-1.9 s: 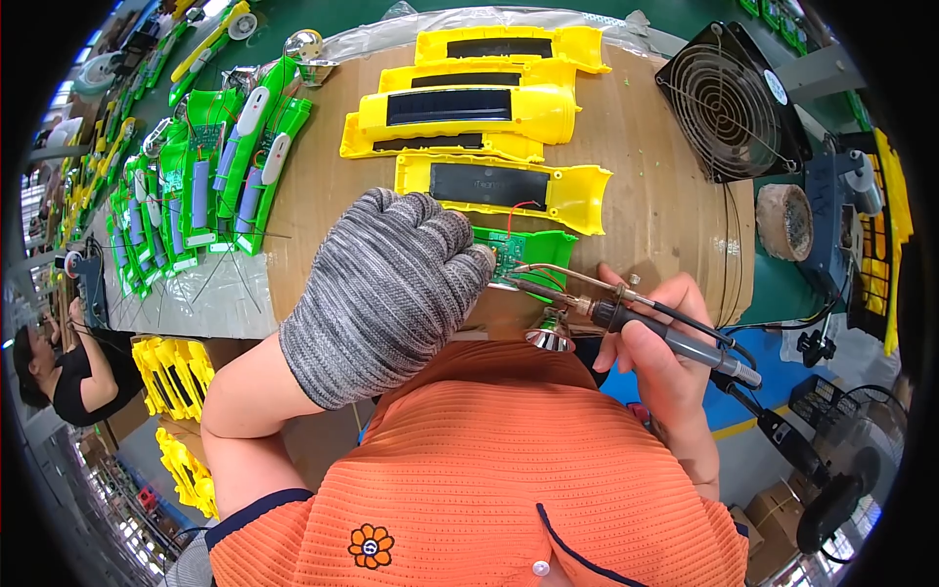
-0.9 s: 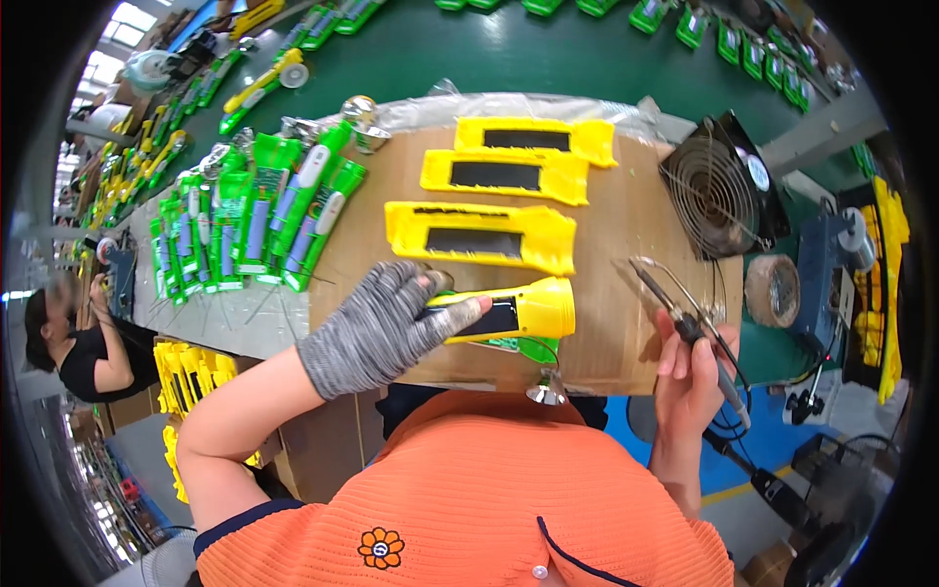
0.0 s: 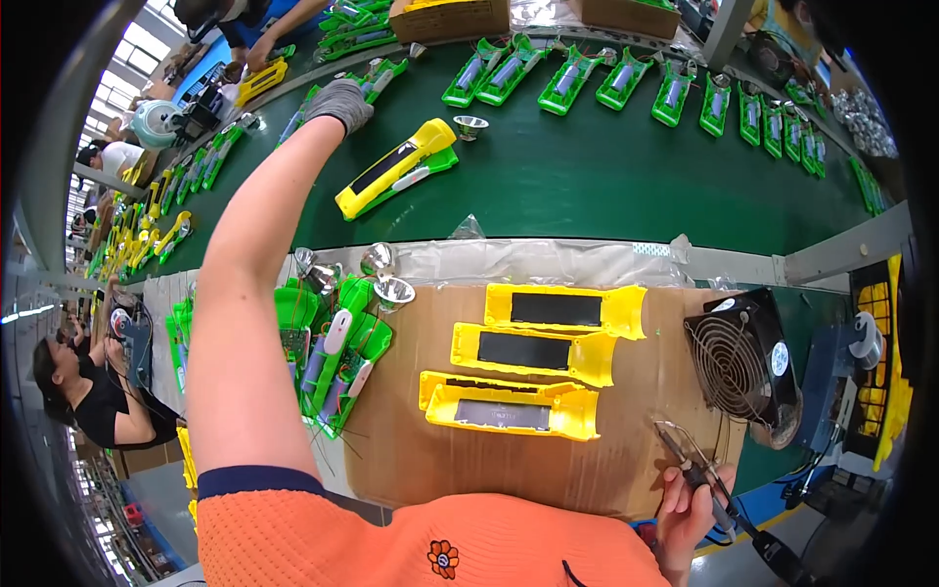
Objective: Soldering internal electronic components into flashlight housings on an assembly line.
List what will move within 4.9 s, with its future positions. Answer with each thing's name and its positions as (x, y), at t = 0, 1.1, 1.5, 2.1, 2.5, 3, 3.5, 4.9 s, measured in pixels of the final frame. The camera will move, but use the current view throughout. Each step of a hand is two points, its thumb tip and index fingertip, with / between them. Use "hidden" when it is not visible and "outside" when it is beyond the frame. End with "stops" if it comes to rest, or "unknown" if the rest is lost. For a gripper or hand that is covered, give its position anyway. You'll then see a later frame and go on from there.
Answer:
soldering iron: (698, 478) (617, 521) (609, 502) (593, 500) (593, 498) (660, 485) (690, 475) (648, 473)
yellow flashlight cover with solar panel: (502, 386) (502, 386) (502, 386) (502, 386) (502, 386) (502, 386) (502, 386) (570, 459)
green flashlight housing with circuit board: (376, 81) (505, 475) (505, 475) (508, 472) (508, 472) (508, 473) (509, 491) (509, 491)
yellow flashlight cover with solar panel: (508, 414) (508, 414) (508, 414) (508, 414) (508, 414) (508, 414) (541, 423) (530, 320)
left hand: (373, 109)/(349, 99) (481, 489)/(488, 486) (485, 483)/(489, 475) (486, 479)/(484, 473) (482, 478)/(486, 470) (482, 479)/(485, 471) (494, 440)/(513, 436) (515, 445)/(523, 436)
right hand: (706, 481)/(709, 480) (626, 530)/(643, 510) (614, 506)/(629, 492) (595, 504)/(610, 493) (594, 502)/(609, 493) (668, 491)/(675, 480) (705, 478)/(704, 472) (655, 475)/(666, 465)

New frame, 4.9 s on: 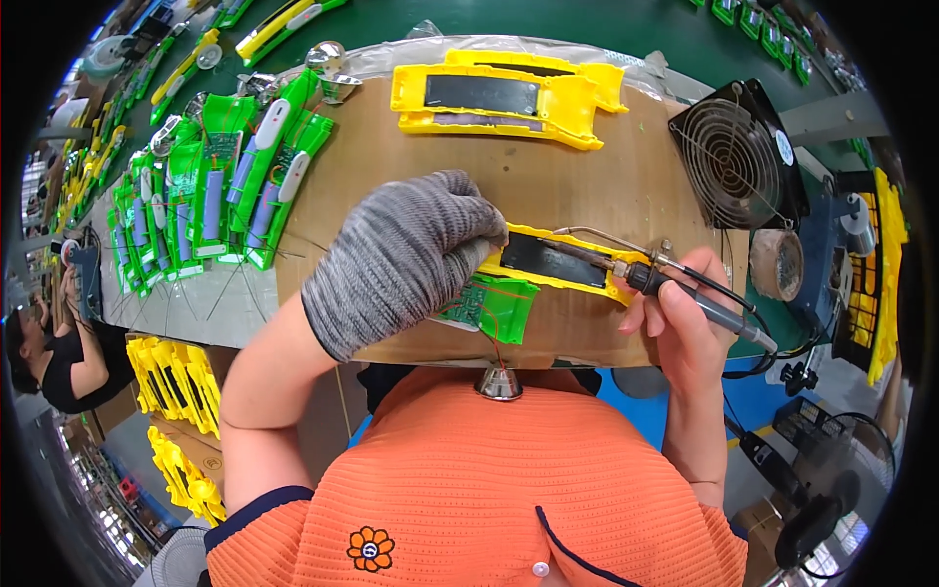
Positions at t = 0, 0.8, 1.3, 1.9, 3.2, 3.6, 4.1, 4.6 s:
soldering iron: (656, 285) (628, 288) (631, 286) (667, 290) (684, 294) (674, 288) (662, 287) (690, 292)
left hand: (482, 245)/(491, 232) (478, 251)/(490, 242) (482, 255)/(489, 244) (485, 255)/(494, 245) (530, 274)/(536, 250) (529, 267)/(526, 256) (531, 267)/(524, 256) (548, 268)/(540, 257)
right hand: (666, 285)/(676, 275) (631, 290)/(645, 278) (635, 286)/(648, 278) (679, 292)/(691, 285) (704, 295)/(701, 291) (684, 287)/(700, 276) (665, 292)/(681, 283) (699, 294)/(712, 284)

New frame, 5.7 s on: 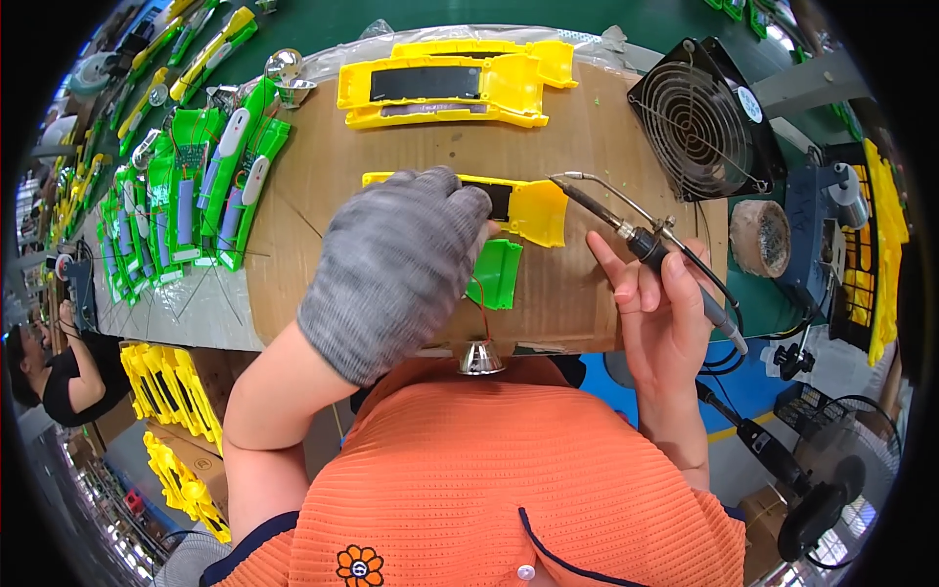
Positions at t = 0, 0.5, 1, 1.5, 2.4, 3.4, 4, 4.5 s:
soldering iron: (653, 254) (628, 302) (591, 323) (581, 326) (673, 270) (677, 271) stops
yellow flashlight cover with solar panel: (487, 203) (463, 198) (463, 198) (463, 198) (472, 216) outside stops
green flashlight housing with circuit board: (487, 273) (487, 273) (455, 265) (458, 265) (314, 5) stops
yellow flashlight cover with solar panel: (436, 84) (436, 84) (436, 84) (436, 84) (436, 84) (448, 91) (454, 120) (435, 205)
yellow flashlight cover with solar panel: (440, 113) (440, 113) (440, 113) (440, 113) (440, 113) (440, 113) (455, 137) (440, 115)
left hand: (481, 228)/(473, 214) (378, 251)/(393, 221) (412, 286)/(429, 263) (414, 292)/(432, 261) (395, 215)/(423, 180) (422, 94)/(436, 63) (416, 111)/(423, 93) outside
right hand: (675, 257)/(673, 266) (653, 306)/(656, 298) (596, 330)/(617, 316) (580, 334)/(608, 316) (693, 276)/(688, 293) (694, 279)/(692, 286) (698, 281)/(693, 289) (702, 278)/(695, 294)

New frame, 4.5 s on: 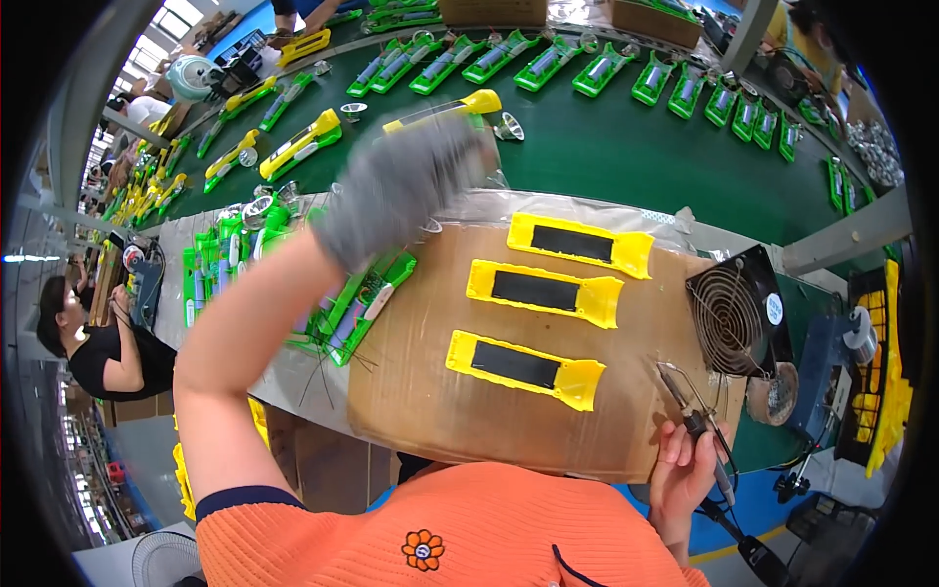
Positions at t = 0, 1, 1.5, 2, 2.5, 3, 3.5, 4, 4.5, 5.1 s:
soldering iron: (697, 426) (700, 422) (666, 480) (607, 450) (592, 445) (617, 446) (677, 432) (667, 415) (681, 409) (641, 421)
yellow flashlight cover with solar panel: (521, 367) (521, 367) (521, 367) (521, 367) (521, 367) (521, 367) (521, 367) (521, 367) (565, 375) (569, 395)
green flashlight housing with circuit board: hidden (465, 309) (510, 415) (511, 413) (510, 413) (510, 413) (522, 418) (512, 432) stops
left hand: (474, 160)/(484, 151) (396, 335)/(408, 294) (489, 412)/(503, 385) (486, 419)/(491, 409) (484, 419)/(490, 407) (486, 420)/(492, 410) (499, 421)/(510, 407) (497, 374)/(511, 358) (548, 397)/(566, 387) (512, 379)/(520, 369)
right hand: (712, 431)/(705, 442) (713, 428)/(709, 433) (682, 489)/(685, 475) (615, 455)/(631, 443) (595, 451)/(612, 439) (622, 450)/(637, 439) (691, 438)/(694, 434) (681, 418)/(683, 413) (698, 417)/(698, 413) (651, 419)/(662, 411)

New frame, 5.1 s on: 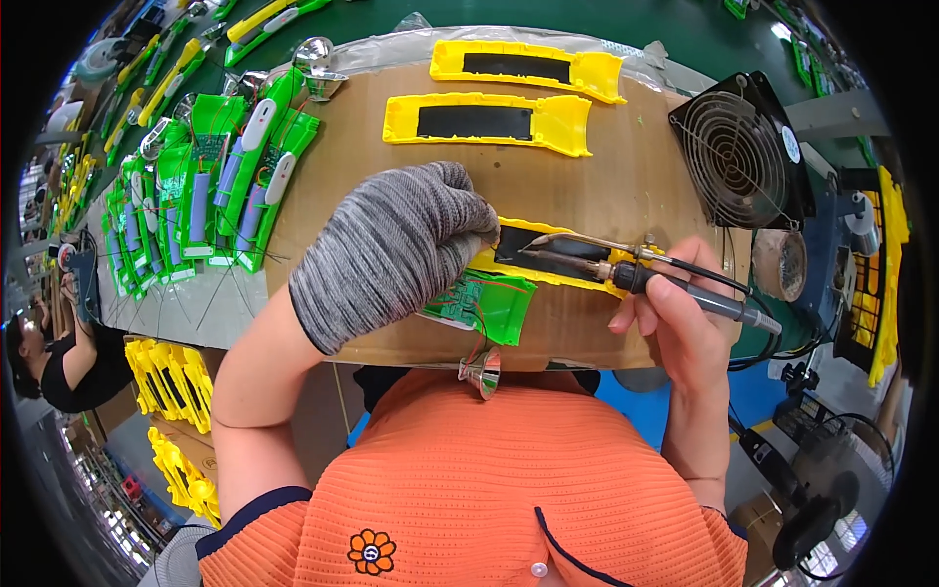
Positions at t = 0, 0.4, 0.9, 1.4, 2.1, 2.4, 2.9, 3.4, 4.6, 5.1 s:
soldering iron: (646, 282) (628, 279) (637, 279) (624, 279) (677, 281) (681, 286) (672, 287) (688, 304) (680, 306) (687, 279)
yellow flashlight cover with solar panel: (546, 255) (552, 257) (554, 257) (548, 255) (555, 256) (556, 257) (557, 255) (566, 255) (571, 256) (563, 247)
green flashlight housing with circuit board: (472, 301) (472, 301) (472, 301) (472, 301) (472, 301) (472, 301) (502, 303) (546, 312) stops
left hand: (469, 235)/(478, 221) (476, 236)/(483, 226) (471, 239)/(482, 226) (472, 238)/(483, 226) (475, 236)/(483, 224) (462, 242)/(474, 228) (491, 310)/(504, 270) (538, 269)/(535, 255) (544, 270)/(536, 258) (542, 254)/(530, 243)
right hand: (659, 277)/(671, 269) (633, 278)/(648, 271) (647, 273)/(659, 268) (632, 280)/(646, 273) (688, 286)/(693, 276) (695, 289)/(698, 279) (686, 294)/(686, 292) (704, 306)/(710, 297) (687, 308)/(700, 299) (704, 281)/(696, 285)

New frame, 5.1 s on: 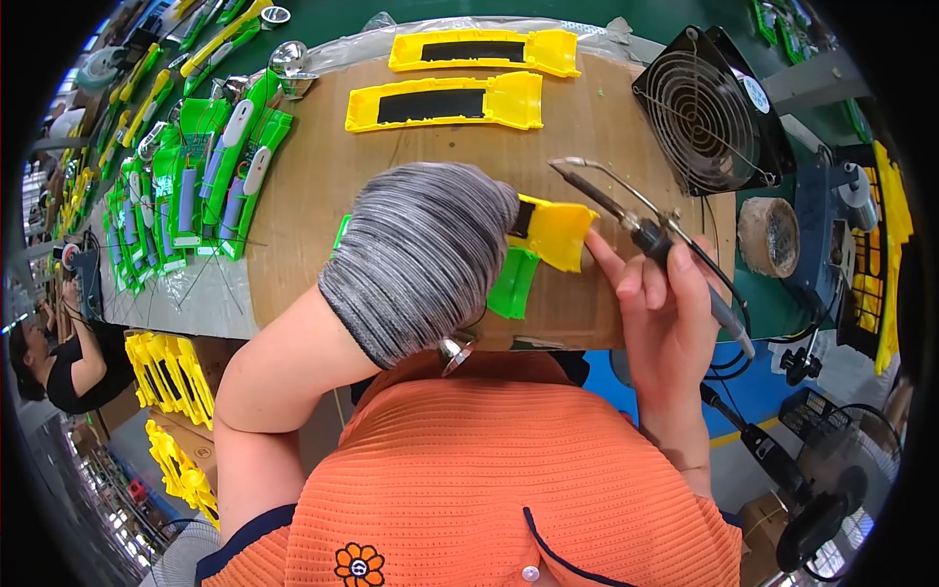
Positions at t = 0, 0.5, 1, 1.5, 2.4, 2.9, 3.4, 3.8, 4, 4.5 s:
soldering iron: (656, 245) (648, 228) (647, 270) (613, 315) (588, 317) (665, 261) (678, 261) (680, 258) (686, 270) (688, 276)
yellow flashlight cover with solar panel: (522, 220) (494, 185) (462, 186) (462, 186) (462, 186) (475, 185) (455, 240) outside outside outside
green flashlight housing with circuit board: (503, 280) (503, 280) (503, 280) (468, 256) (477, 255) (463, 258) (465, 283) (340, 8) (324, 18) (324, 18)
left hand: (499, 227)/(489, 218) (465, 189)/(451, 179) (365, 200)/(357, 191) (431, 285)/(443, 270) (427, 276)/(436, 264) (430, 232)/(436, 204) (390, 262)/(445, 195) (316, 31)/outside outside outside
right hand: (674, 246)/(668, 251) (672, 230)/(668, 238) (669, 272)/(672, 276) (629, 318)/(642, 305) (590, 322)/(614, 310) (681, 266)/(683, 271) (696, 267)/(695, 277) (700, 264)/(696, 282) (707, 275)/(700, 287) (710, 278)/(701, 295)

